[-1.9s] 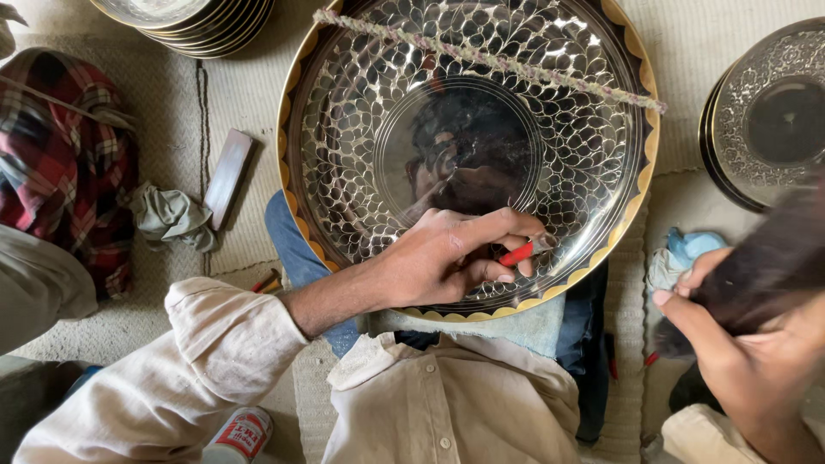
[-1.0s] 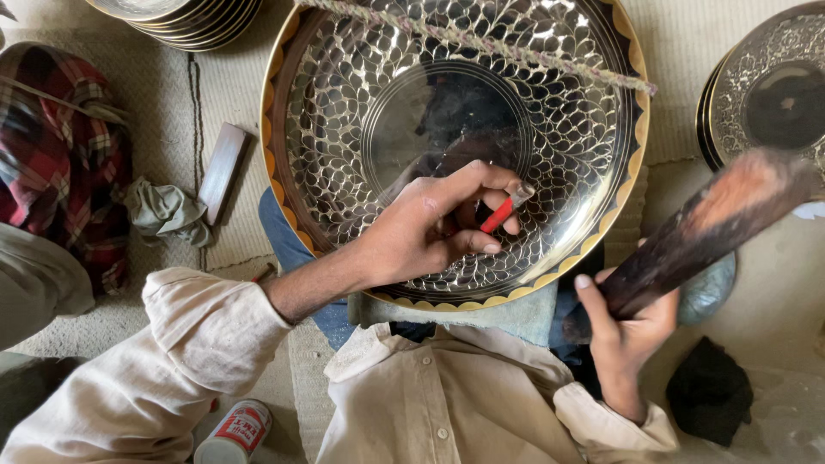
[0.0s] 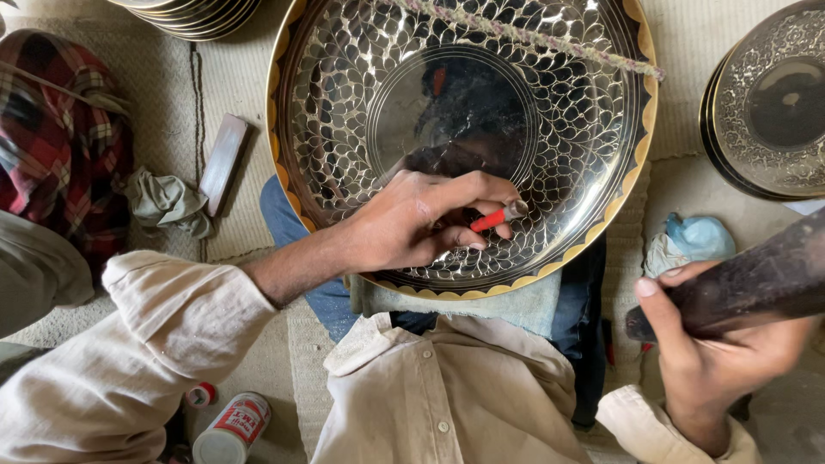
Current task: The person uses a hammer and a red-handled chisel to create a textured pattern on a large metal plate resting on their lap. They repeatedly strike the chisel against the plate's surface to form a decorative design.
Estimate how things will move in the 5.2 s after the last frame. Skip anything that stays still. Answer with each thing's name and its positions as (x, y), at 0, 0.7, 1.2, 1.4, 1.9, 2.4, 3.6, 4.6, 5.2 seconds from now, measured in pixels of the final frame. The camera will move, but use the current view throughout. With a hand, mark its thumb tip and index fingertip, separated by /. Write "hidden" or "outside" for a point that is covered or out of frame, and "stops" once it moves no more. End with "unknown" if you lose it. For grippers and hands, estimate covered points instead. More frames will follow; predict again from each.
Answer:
red-handled chisel: (496, 218) (502, 217) (503, 218) (501, 219) (500, 221) (496, 224) (496, 196) stops
dark wooden mallet: (745, 286) (635, 200) (590, 209) (614, 211) (606, 204) (580, 222) (680, 204) (594, 196) (613, 177)
left hand: (482, 236)/(514, 198) (481, 228)/(522, 191) (483, 232)/(521, 197) (484, 234)/(522, 199) (482, 235)/(524, 199) (466, 234)/(523, 200) (474, 209)/(508, 174) (483, 214)/(517, 180) (479, 213)/(516, 172)
right hand: (655, 286)/(764, 258) (627, 279)/(681, 200) (621, 274)/(670, 203) (619, 272)/(696, 185) (622, 269)/(670, 191) (631, 277)/(676, 198) (639, 273)/(726, 221) (640, 263)/(662, 171) (641, 252)/(696, 149)

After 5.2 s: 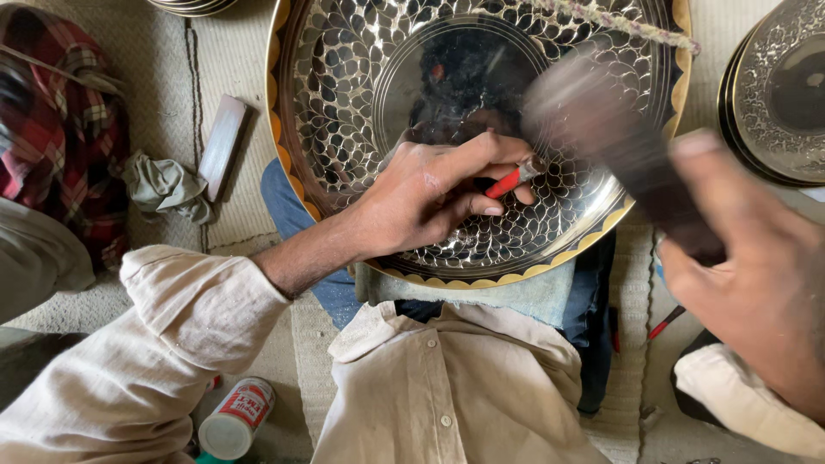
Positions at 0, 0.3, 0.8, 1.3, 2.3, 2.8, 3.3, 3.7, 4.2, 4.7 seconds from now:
dark wooden mallet: (629, 157) (653, 151) (710, 125) (611, 169) (630, 158) (706, 124) (742, 142) (650, 143) (726, 124) (691, 123)
right hand: (658, 236)/(722, 125) (659, 239)/(707, 128) (650, 230)/(702, 112) (669, 228)/(717, 121) (659, 242)/(679, 160) (638, 238)/(685, 136) (653, 230)/(693, 197) (654, 235)/(693, 127) (649, 233)/(695, 140) (645, 232)/(701, 114)

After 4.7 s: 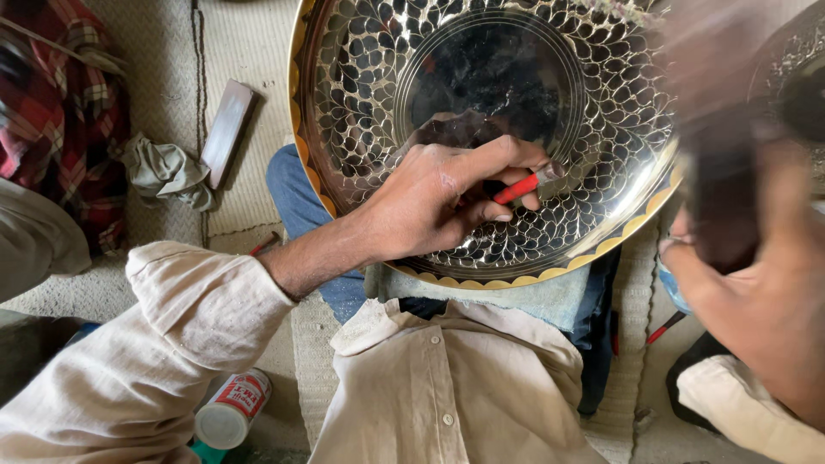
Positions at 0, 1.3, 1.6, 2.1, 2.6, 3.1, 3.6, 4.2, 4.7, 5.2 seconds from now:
red-handled chisel: (523, 186) (523, 189) (525, 190) (521, 188) (525, 197) (524, 196) (520, 200) (522, 191) (505, 139) (551, 201)
dark wooden mallet: (719, 135) (709, 143) (638, 173) (688, 153) (636, 181) (697, 170) (680, 192) (772, 281) (737, 287) (760, 285)
left hand: (496, 204)/(543, 159) (485, 200)/(544, 161) (496, 207)/(547, 162) (499, 203)/(544, 159) (503, 211)/(546, 174) (496, 208)/(547, 171) (495, 215)/(543, 177) (485, 204)/(541, 165) (501, 170)/(516, 125) (509, 212)/(584, 171)
right hand: (661, 243)/(732, 127) (664, 244)/(714, 138) (671, 241)/(687, 165) (676, 242)/(730, 158) (663, 255)/(718, 170) (648, 261)/(741, 158) (652, 270)/(708, 183) (689, 252)/(717, 250) (633, 266)/(748, 249) (654, 297)/(759, 272)

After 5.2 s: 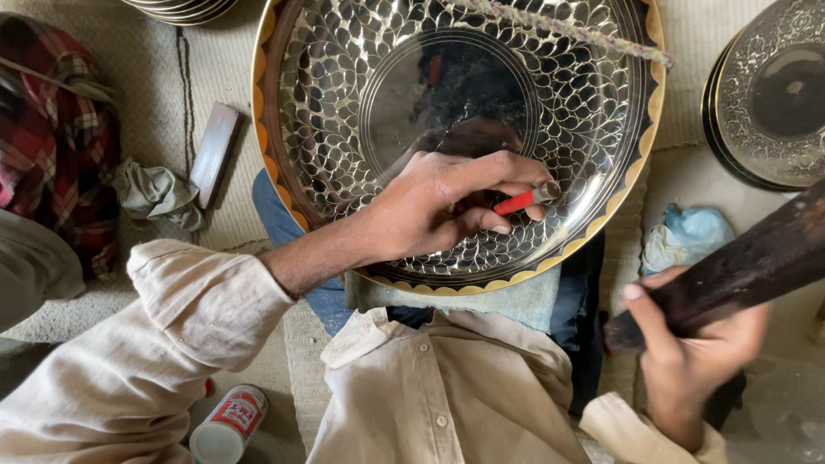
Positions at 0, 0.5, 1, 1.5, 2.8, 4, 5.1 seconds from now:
dark wooden mallet: (735, 273) (656, 218) (646, 194) (640, 189) (620, 195) (662, 175) (637, 182)
right hand: (636, 290)/(733, 260) (666, 275)/(697, 237) (651, 266)/(697, 193) (656, 260)/(734, 173) (644, 254)/(706, 160) (645, 257)/(694, 154) (646, 251)/(696, 156)

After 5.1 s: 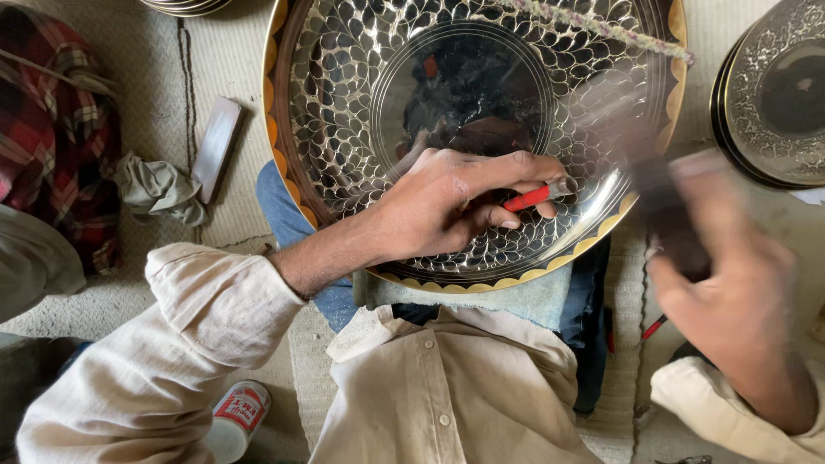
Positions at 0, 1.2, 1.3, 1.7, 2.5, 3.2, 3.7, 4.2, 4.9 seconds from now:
red-handled chisel: (534, 197) (532, 199) (530, 199) (526, 172) (537, 200) (540, 199) (529, 159) (535, 166) (542, 160)
dark wooden mallet: (647, 180) (749, 153) (633, 184) (683, 178) (702, 170) (705, 162) (775, 168) (679, 147) (746, 111)
left hand: (492, 209)/(562, 162) (495, 213)/(563, 164) (499, 217)/(560, 173) (509, 190)/(541, 144) (518, 220)/(567, 175) (495, 212)/(565, 175) (518, 190)/(535, 126) (521, 185)/(542, 134) (534, 188)/(553, 124)
right hand: (655, 250)/(709, 155) (659, 253)/(724, 161) (658, 256)/(702, 186) (637, 256)/(712, 195) (653, 260)/(724, 191) (674, 259)/(726, 183) (674, 242)/(725, 213) (703, 222)/(770, 148) (700, 218)/(765, 101)

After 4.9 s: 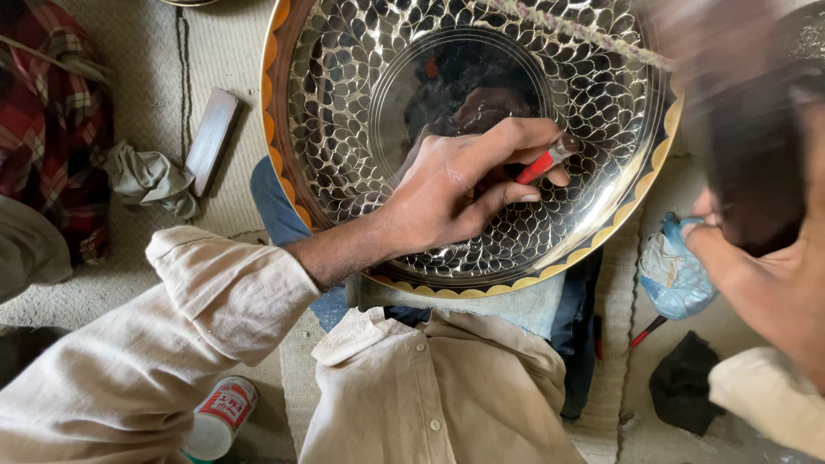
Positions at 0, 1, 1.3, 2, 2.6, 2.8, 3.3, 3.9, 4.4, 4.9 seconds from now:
red-handled chisel: (543, 164) (541, 165) (544, 164) (543, 169) (543, 177) (546, 178) (543, 181) (535, 183) (541, 191) (540, 188)
dark wooden mallet: (741, 122) (660, 142) (770, 120) (674, 139) (701, 144) (721, 149) (664, 176) (683, 171) (643, 181) (759, 168)
left hand: (534, 191)/(555, 128) (526, 189)/(559, 128) (523, 188)/(556, 128) (526, 193)/(564, 136) (525, 200)/(566, 142) (526, 199)/(563, 145) (514, 200)/(571, 147) (532, 215)/(564, 152) (531, 218)/(564, 162) (521, 213)/(561, 161)
right hand: (694, 226)/(760, 114) (717, 224)/(738, 180) (698, 222)/(715, 205) (691, 228)/(720, 171) (687, 237)/(746, 146) (697, 243)/(763, 140) (701, 257)/(733, 161) (677, 258)/(741, 170) (684, 249)/(725, 194) (666, 238)/(698, 205)

